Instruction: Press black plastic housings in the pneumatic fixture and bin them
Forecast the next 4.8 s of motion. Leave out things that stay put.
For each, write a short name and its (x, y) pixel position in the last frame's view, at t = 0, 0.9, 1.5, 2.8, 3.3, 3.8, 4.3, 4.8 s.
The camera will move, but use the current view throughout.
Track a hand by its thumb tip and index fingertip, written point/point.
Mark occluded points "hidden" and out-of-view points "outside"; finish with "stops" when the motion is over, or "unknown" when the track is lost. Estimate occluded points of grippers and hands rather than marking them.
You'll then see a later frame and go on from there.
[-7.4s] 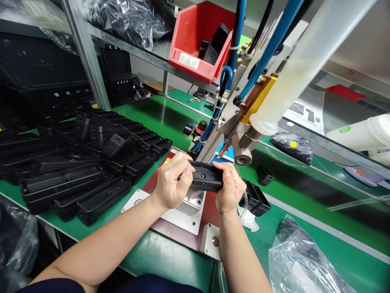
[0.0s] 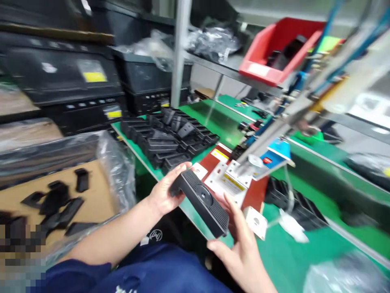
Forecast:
black plastic housing: (201, 201) (260, 239) (259, 235) (267, 251) (263, 246) (268, 261) (262, 255) (263, 263)
left hand: (185, 168)/(187, 166) (240, 215)/(257, 219) (264, 248)/(258, 223) (258, 253)/(267, 237) (255, 250)/(262, 235) (254, 263)/(260, 239) (255, 260)/(259, 238) (253, 261)/(261, 246)
right hand: (213, 240)/(228, 201) (272, 229)/(251, 221) (262, 228)/(246, 229) (299, 255)/(279, 239) (286, 251)/(276, 232) (300, 259)/(279, 241) (281, 261)/(274, 237) (275, 270)/(271, 243)

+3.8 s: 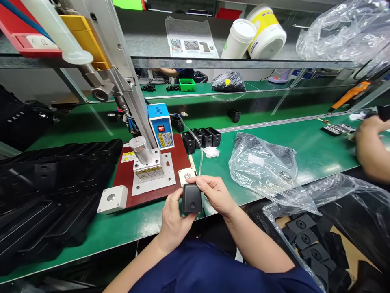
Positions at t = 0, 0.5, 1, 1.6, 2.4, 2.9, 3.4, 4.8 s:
black plastic housing: (192, 199) (190, 198) (193, 202) (194, 203) (193, 203) (192, 203) (189, 206) (182, 199)
left hand: (194, 205)/(183, 189) (194, 201)/(185, 188) (193, 204)/(188, 192) (195, 204)/(189, 193) (195, 206)/(189, 193) (194, 206)/(188, 194) (190, 206)/(185, 198) (184, 211)/(183, 204)
right hand: (196, 180)/(187, 181) (195, 190)/(186, 180) (197, 199)/(187, 186) (198, 202)/(188, 187) (197, 201)/(189, 188) (196, 201)/(187, 188) (196, 208)/(184, 191) (191, 188)/(188, 184)

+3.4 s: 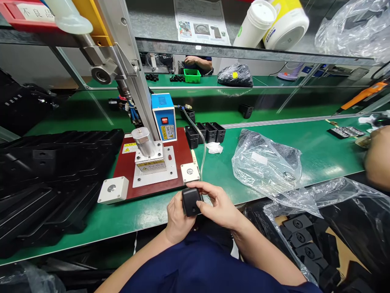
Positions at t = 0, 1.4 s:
black plastic housing: (191, 202) (185, 195)
right hand: (199, 205)/(187, 187) (194, 185)/(191, 180)

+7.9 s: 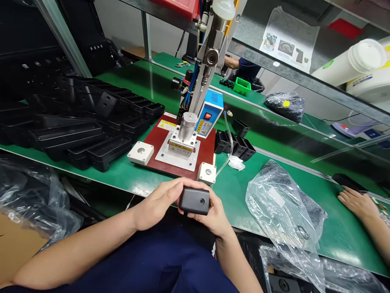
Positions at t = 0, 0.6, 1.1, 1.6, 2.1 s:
black plastic housing: (195, 201) (197, 203) (198, 199) (189, 157) (197, 118)
left hand: (184, 183)/(202, 189) (190, 185)/(205, 190) (200, 217)/(201, 178) (171, 146)/(176, 141) (179, 101)/(182, 110)
right hand: (188, 216)/(193, 184) (195, 206)/(200, 184) (215, 198)/(210, 183) (188, 169)/(200, 148) (198, 116)/(200, 107)

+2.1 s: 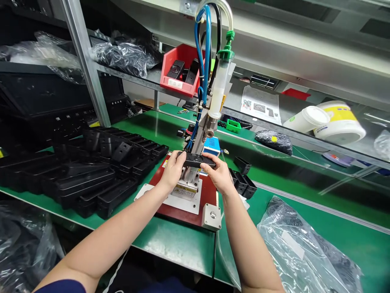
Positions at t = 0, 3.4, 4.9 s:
right hand: (200, 163)/(201, 154) (279, 224)/(273, 218) (212, 217)/(211, 205)

